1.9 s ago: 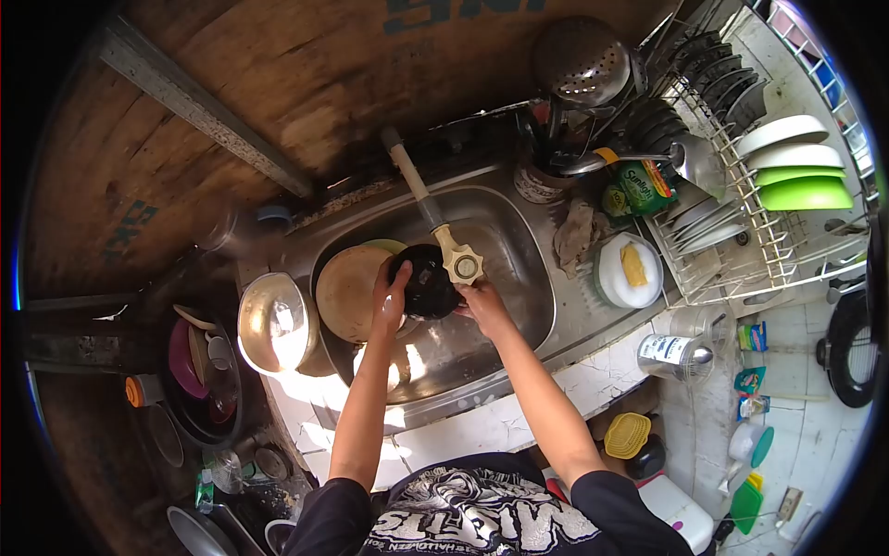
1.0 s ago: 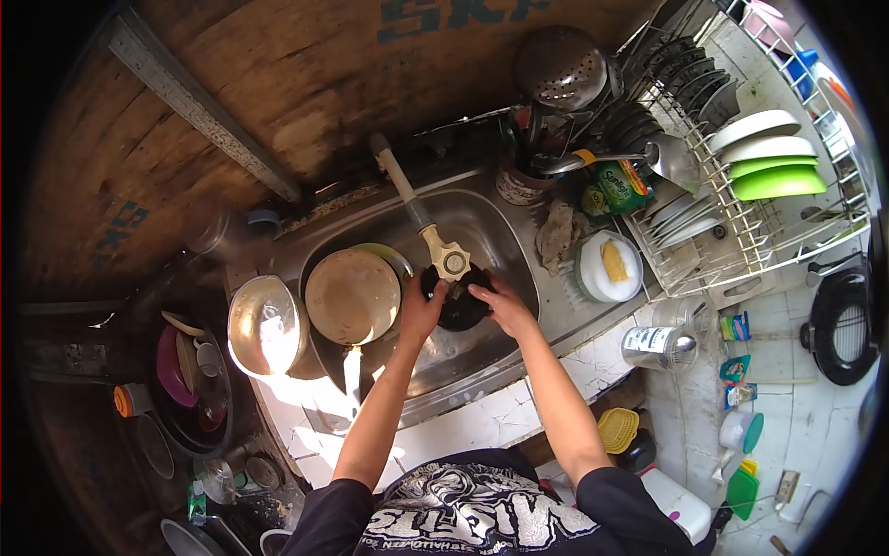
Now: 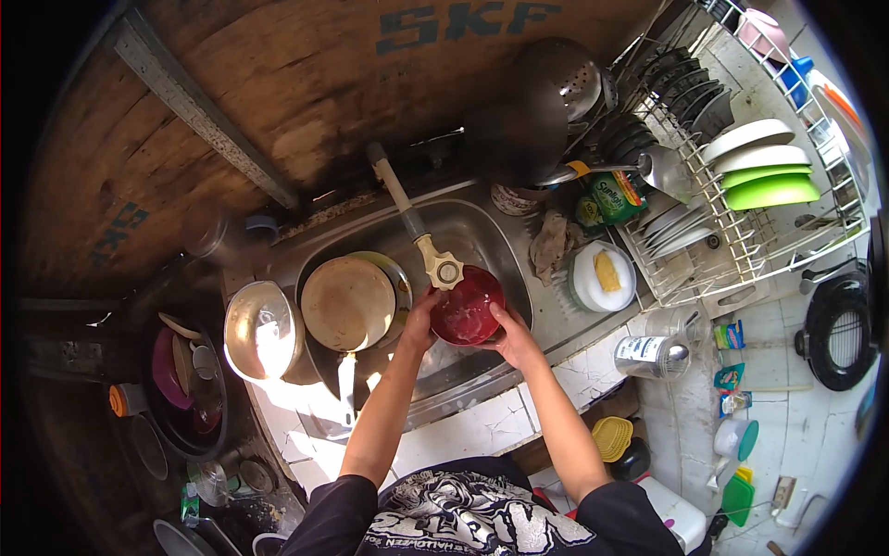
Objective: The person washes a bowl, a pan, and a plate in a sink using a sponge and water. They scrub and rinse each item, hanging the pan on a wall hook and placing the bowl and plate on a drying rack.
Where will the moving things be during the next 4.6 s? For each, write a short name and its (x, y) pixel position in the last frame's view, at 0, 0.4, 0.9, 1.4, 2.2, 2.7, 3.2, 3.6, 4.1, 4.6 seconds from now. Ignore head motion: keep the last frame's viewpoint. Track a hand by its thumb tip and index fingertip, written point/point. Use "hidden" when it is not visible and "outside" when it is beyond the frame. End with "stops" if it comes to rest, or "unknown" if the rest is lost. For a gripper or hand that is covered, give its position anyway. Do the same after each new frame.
black bowl with red interior: (467, 306) (507, 283) (487, 294) (445, 314) (428, 328) (418, 314) (433, 338) (428, 336) (443, 332) (446, 335)
left hand: (442, 298)/(450, 279) (447, 274)/(449, 269) (424, 263)/(436, 259) (410, 289)/(423, 288) (389, 308)/(404, 307) (380, 293)/(392, 291) (394, 318)/(406, 314) (394, 311)/(404, 312) (412, 308)/(416, 311) (415, 311)/(417, 309)
right hand: (494, 306)/(488, 296) (520, 297)/(538, 275) (509, 306)/(512, 287) (470, 313)/(464, 302) (453, 328)/(447, 315) (444, 313)/(437, 300) (459, 335)/(451, 322) (442, 308)/(449, 302) (451, 301)/(460, 303) (454, 302)/(459, 304)

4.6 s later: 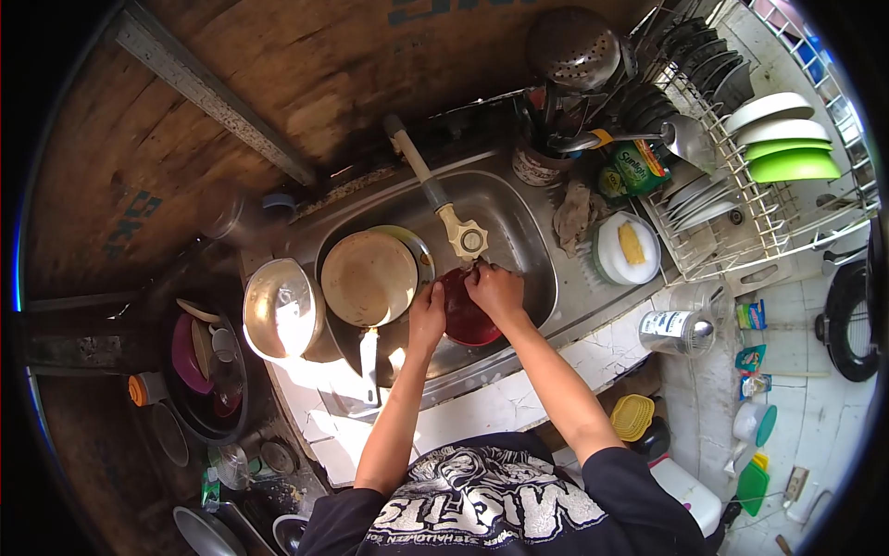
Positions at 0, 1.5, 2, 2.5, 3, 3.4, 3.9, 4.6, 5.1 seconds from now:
black bowl with red interior: (469, 307) (454, 292) (474, 279) (516, 240) (494, 277) (491, 280) (476, 289) (454, 294) (440, 287)
left hand: (438, 284)/(440, 282) (421, 270)/(426, 264) (445, 274)/(443, 256) (451, 286)/(456, 281) (460, 277)/(459, 263) (467, 291)/(455, 256) (452, 292)/(450, 264) (428, 295)/(428, 270) (413, 287)/(412, 250)
right hand: (477, 274)/(483, 276) (482, 296)/(476, 276) (488, 299)/(485, 289) (548, 263)/(551, 230) (514, 298)/(506, 286) (506, 301)/(497, 292) (490, 260)/(501, 263) (473, 272)/(471, 270) (485, 274)/(476, 261)

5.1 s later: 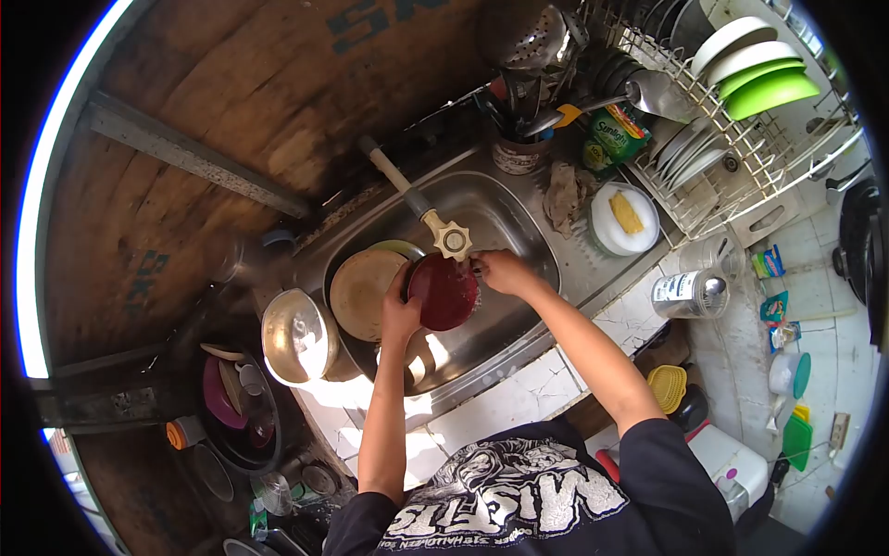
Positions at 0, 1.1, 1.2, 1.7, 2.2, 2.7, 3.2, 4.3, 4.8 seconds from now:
black bowl with red interior: (442, 291) (307, 352) (323, 366) (436, 310) (487, 267) (485, 278) (412, 298) (452, 342) (649, 374)
left hand: (414, 296)/(408, 260) (303, 364)/(338, 326) (326, 368)/(360, 332) (438, 313)/(463, 312) (439, 266)/(452, 267) (469, 267)/(451, 251) (404, 325)/(368, 296) (432, 381)/(402, 392) (626, 400)/(614, 351)
right hand: (483, 270)/(474, 260) (460, 276)/(456, 278) (452, 274)/(452, 273) (438, 252)/(434, 274) (510, 239)/(497, 244) (528, 247)/(507, 259) (435, 311)/(446, 269) (533, 409)/(536, 335) (669, 403)/(667, 352)

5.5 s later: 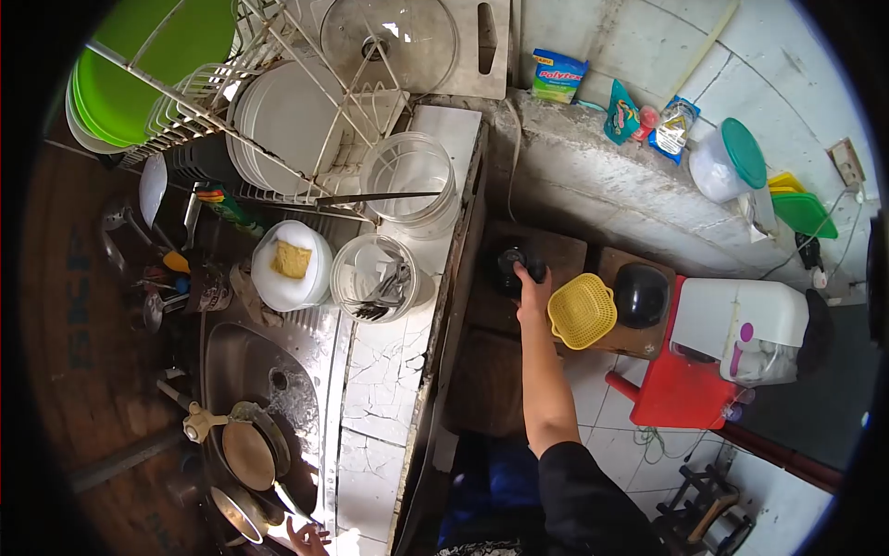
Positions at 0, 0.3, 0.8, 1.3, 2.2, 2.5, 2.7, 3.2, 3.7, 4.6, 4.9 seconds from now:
yellow plastic basket: (582, 310) (582, 310) (582, 310) (587, 310) (573, 336) (590, 256) (543, 122) (443, 113) (428, 128) stops
left hand: (312, 528)/(283, 514) (323, 537)/(298, 524) (318, 522)/(291, 504) (325, 513)/(298, 492) (309, 510)/(288, 492) (303, 503)/(289, 485) (302, 506)/(288, 491) (310, 528)/(284, 520) (300, 535)/(285, 530) (257, 488)/(260, 494) (260, 488)/(252, 494)
right hand: (517, 264)/(542, 265) (514, 263)/(530, 262) (526, 264)/(540, 262) (546, 317)/(569, 301) (565, 361)/(565, 360) (585, 299)/(582, 291) (556, 181)/(549, 179) (477, 140)/(479, 155) (509, 364)/(516, 367) (517, 344)/(523, 341) (519, 353)/(526, 348)

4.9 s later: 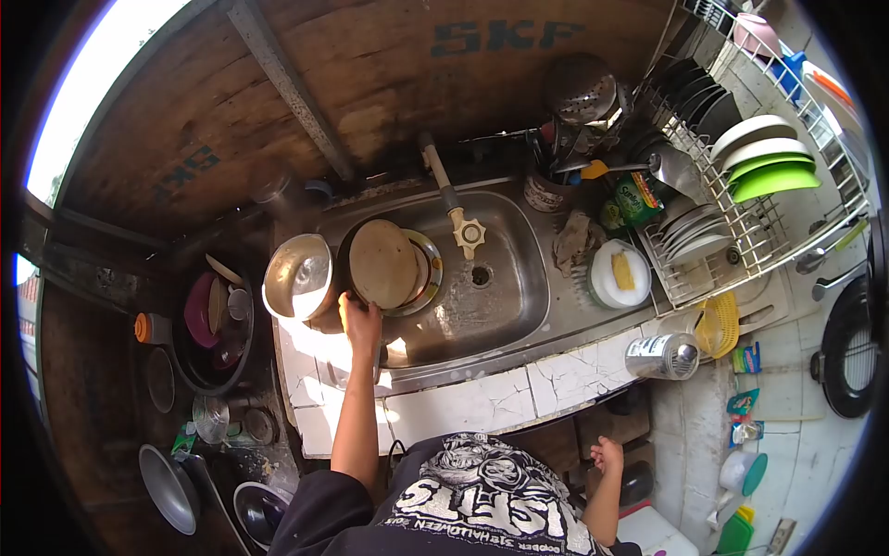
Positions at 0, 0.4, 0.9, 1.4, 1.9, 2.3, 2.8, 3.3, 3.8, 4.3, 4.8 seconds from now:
cream frying pan with blue handle: (383, 264) (387, 275) (442, 262) (489, 269) (441, 266) (377, 273) (362, 258) (354, 252) (346, 257) (416, 306) (410, 315)
yellow sponge: (622, 271) (622, 271) (622, 271) (622, 271) (622, 261) (618, 262) (630, 273) (632, 275) (636, 259) (367, 306) (395, 308)
shiny metal pot: (299, 278) (277, 288) stops
left hand: (372, 303)/(349, 293) (399, 338)/(392, 340) (425, 336)/(419, 336) (455, 330)/(443, 315) (421, 337)/(410, 336) (373, 352)/(368, 357) (339, 354)/(321, 338) (349, 360)/(340, 348) (348, 366)/(349, 366) (405, 423)/(400, 427) (388, 424)/(387, 422)
right hand: (599, 438)/(599, 439) (593, 442)/(590, 443) (593, 439)/(591, 440) (591, 423)/(586, 431) (616, 268)/(633, 248) (614, 265)/(620, 258) (633, 258)/(627, 257) (637, 258)/(632, 258) (635, 251)/(631, 240) (386, 310)/(377, 306) (407, 311)/(403, 308)

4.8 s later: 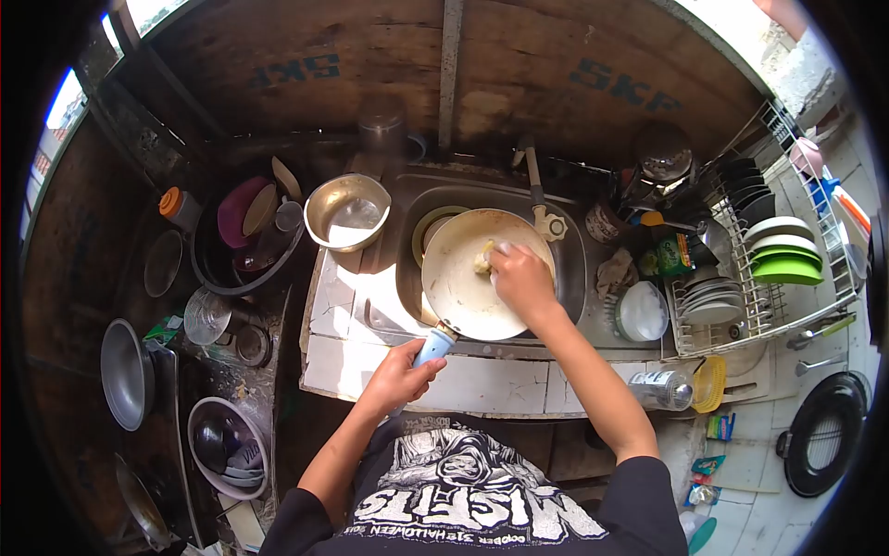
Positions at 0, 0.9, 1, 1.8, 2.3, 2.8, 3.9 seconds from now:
cream frying pan with blue handle: (488, 274) (480, 274) (470, 264) (460, 271) (472, 269) (483, 273) (488, 279)
yellow sponge: (485, 260) (504, 252) (491, 288) (448, 230) (426, 263) (437, 260) (442, 292)
left hand: (446, 361)/(440, 362) (422, 351)/(415, 342) (419, 345)/(410, 342) (402, 346)/(397, 342) (412, 346)/(405, 337) (421, 345)/(414, 332) (427, 353)/(421, 341)
right hand: (496, 266)/(491, 263) (508, 259)/(509, 254) (504, 292)/(502, 287) (460, 243)/(462, 233) (442, 271)/(438, 259) (446, 265)/(439, 257) (460, 296)/(448, 289)

